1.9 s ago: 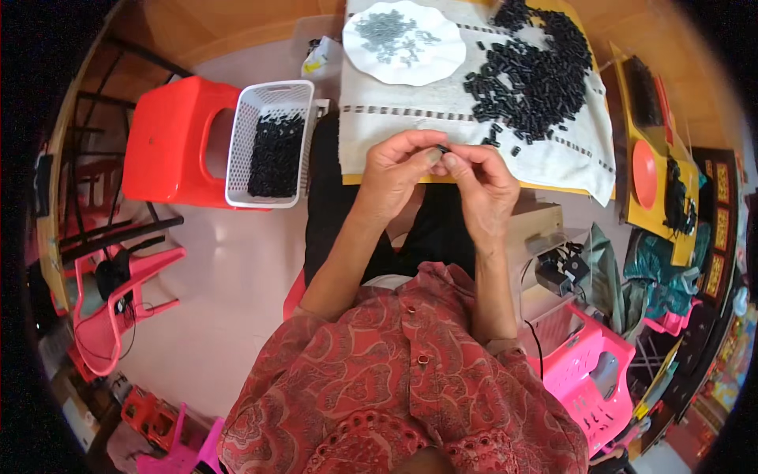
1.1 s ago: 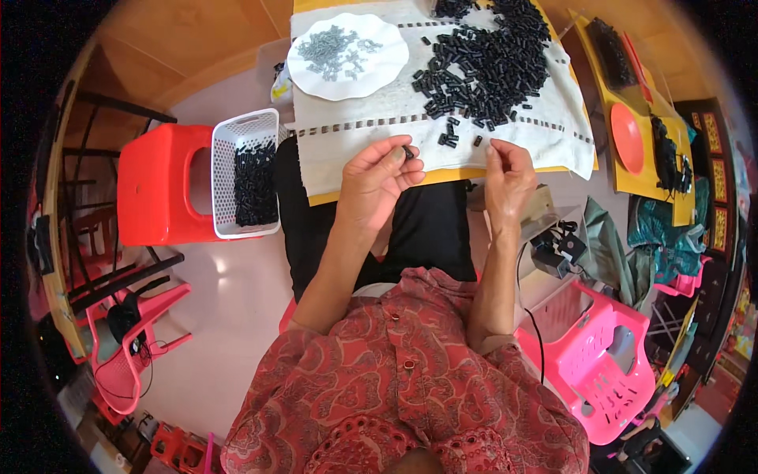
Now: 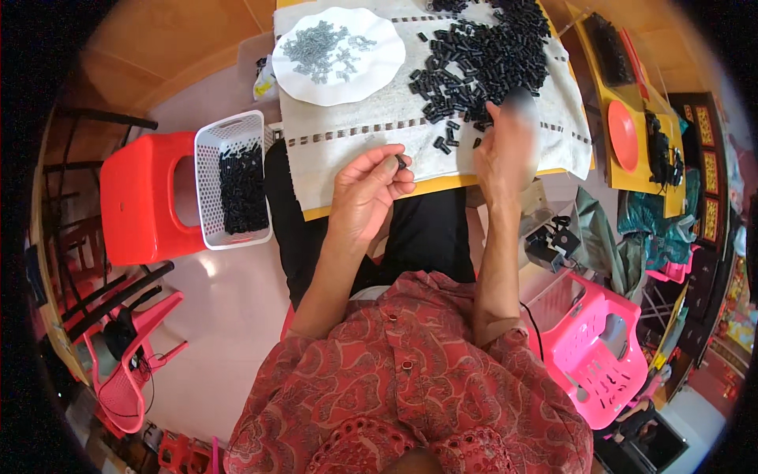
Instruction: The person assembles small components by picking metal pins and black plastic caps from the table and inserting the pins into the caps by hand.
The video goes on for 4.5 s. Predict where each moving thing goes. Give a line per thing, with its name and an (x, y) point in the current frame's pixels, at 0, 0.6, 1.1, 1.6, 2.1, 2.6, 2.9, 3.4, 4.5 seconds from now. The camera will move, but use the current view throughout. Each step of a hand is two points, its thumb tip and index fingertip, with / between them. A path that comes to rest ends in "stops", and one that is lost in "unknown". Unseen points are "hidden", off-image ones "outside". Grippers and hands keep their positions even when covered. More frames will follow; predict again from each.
black plastic cap: hidden hidden hidden hidden (493, 142) (474, 132) (439, 147) (418, 157) (406, 164)
right hand: (495, 133)/(492, 106) (494, 135)/(493, 120) (497, 141)/(493, 130) (497, 145)/(493, 137) (489, 136)/(491, 129) (480, 136)/(484, 131) (442, 151)/(445, 146) (422, 165)/(419, 149) (415, 172)/(417, 157)

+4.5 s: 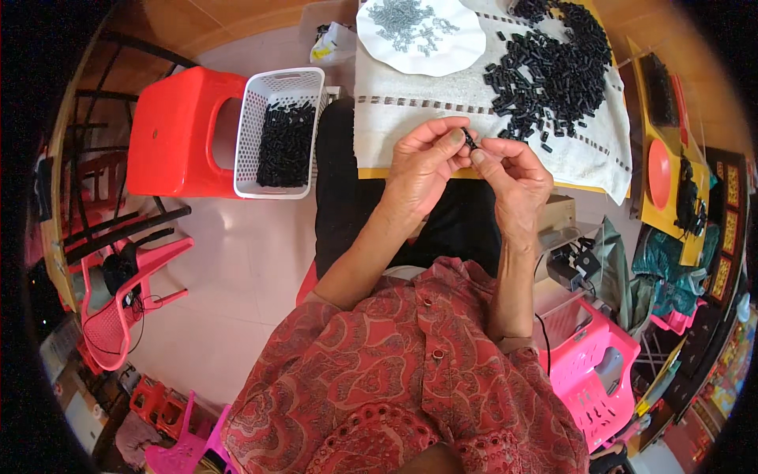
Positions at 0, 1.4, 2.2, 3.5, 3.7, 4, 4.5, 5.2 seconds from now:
right hand: (480, 155)/(485, 142) (471, 154)/(478, 141) (470, 150)/(473, 142) (468, 153)/(475, 144) (468, 152)/(477, 147) (466, 152)/(476, 150) (465, 152)/(475, 148) (461, 155)/(469, 149)

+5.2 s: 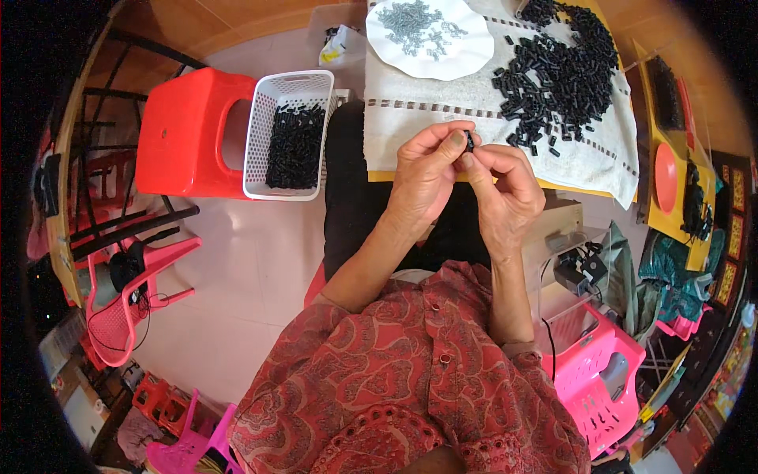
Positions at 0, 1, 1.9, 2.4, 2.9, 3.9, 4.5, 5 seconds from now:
black plastic cap: hidden hidden hidden hidden hidden hidden (547, 133) (471, 130)
left hand: (457, 136)/(468, 127) (464, 148)/(478, 122) (464, 143)/(474, 123) (297, 115)/(289, 113) (380, 106)/(376, 100) (442, 130)/(437, 127) (443, 131)/(442, 125) (453, 137)/(459, 125)
right hand: (469, 158)/(478, 153) (471, 156)/(485, 137) (472, 151)/(483, 134) (462, 153)/(465, 142) (473, 155)/(477, 151) (556, 147)/(560, 143) (545, 137)/(551, 136) (478, 141)/(485, 134)

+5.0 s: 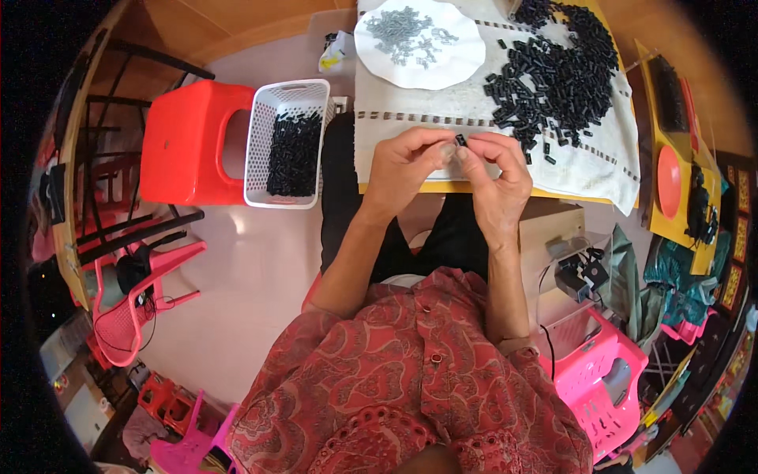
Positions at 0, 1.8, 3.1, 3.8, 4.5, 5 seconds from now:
black plastic cap: (461, 140) (443, 138) (457, 152) (459, 151) (461, 159) (455, 158)
left hand: (443, 147)/(449, 135) (435, 149)/(438, 123) (445, 152)/(458, 141) (445, 149)/(458, 134) (451, 153)/(463, 148) (446, 150)/(457, 142)
right hand: (468, 152)/(475, 144) (464, 149)/(464, 149) (469, 157)/(472, 150) (466, 161)/(469, 150) (464, 170)/(471, 167) (540, 154)/(542, 151)

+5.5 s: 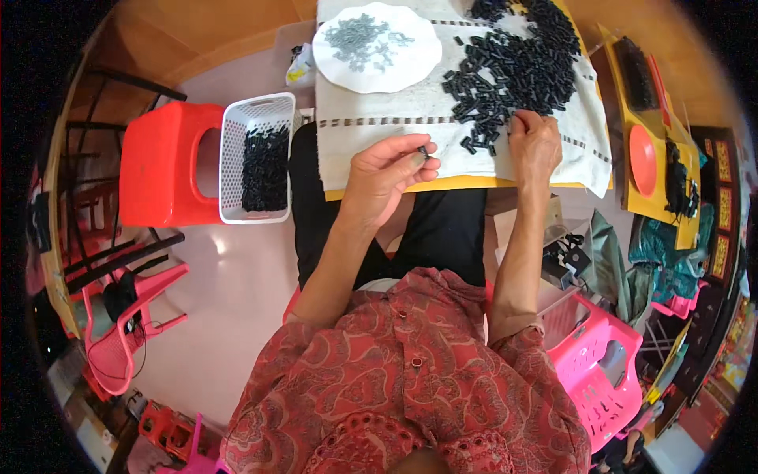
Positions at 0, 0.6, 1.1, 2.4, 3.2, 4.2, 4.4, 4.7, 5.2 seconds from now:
black plastic cap: (423, 152) (416, 143) (413, 142) (417, 145) (421, 148) (425, 152) (422, 152) (404, 135) hidden
black plastic cap: (513, 116) (485, 131) (430, 151) (422, 151) (423, 153) (425, 156) (423, 155) (406, 138) hidden
left hand: (416, 157)/(424, 136) (405, 148)/(415, 128) (398, 144)/(411, 128) (406, 151)/(412, 133) (411, 151)/(420, 134) (419, 171)/(424, 137) (417, 168)/(424, 136) (395, 141)/(400, 120) (258, 152)/(251, 155)
right hand: (521, 119)/(522, 113) (491, 134)/(490, 130) (436, 160)/(438, 150) (428, 158)/(431, 154) (427, 163)/(439, 140) (423, 166)/(433, 148) (424, 164)/(436, 149) (414, 160)/(421, 134) (448, 152)/(448, 142)

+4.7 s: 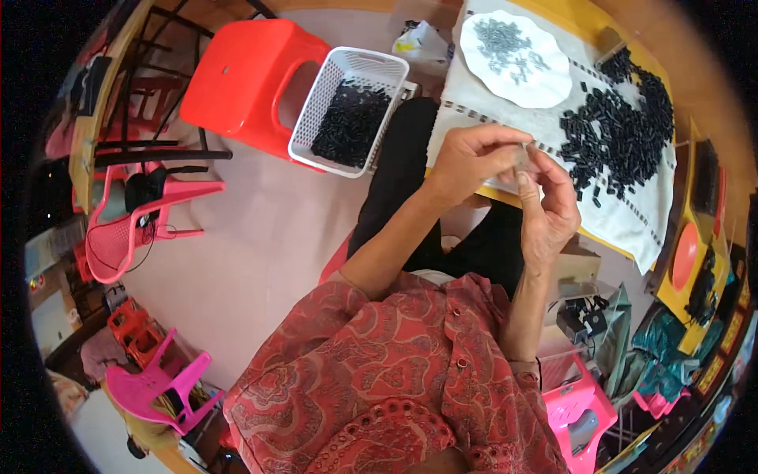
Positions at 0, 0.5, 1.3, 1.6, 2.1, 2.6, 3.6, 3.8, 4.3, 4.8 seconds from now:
black plastic cap: (596, 203) (596, 203) (596, 203) (602, 199) (578, 182) (541, 175) (536, 178) (533, 176) stops
small metal pin: hidden hidden (514, 146) (514, 145) (520, 157) (529, 169) (528, 179) (528, 173) (530, 177) hidden
left hand: (513, 151)/(523, 134) (358, 101)/(348, 102) (511, 145)/(512, 137) (509, 142)/(509, 138) (515, 154)/(519, 148) (523, 166)/(531, 162) (522, 171)/(530, 165) (524, 169)/(531, 166) (525, 170)/(534, 167) (519, 177)/(532, 166)
right hand: (524, 175)/(538, 156) (547, 181)/(550, 172) (574, 195)/(578, 191) (598, 201)/(604, 200) (578, 187)/(584, 183) (540, 183)/(546, 171) (534, 184)/(537, 172) (533, 184)/(535, 170) (537, 186)/(537, 176) (555, 194)/(557, 185)

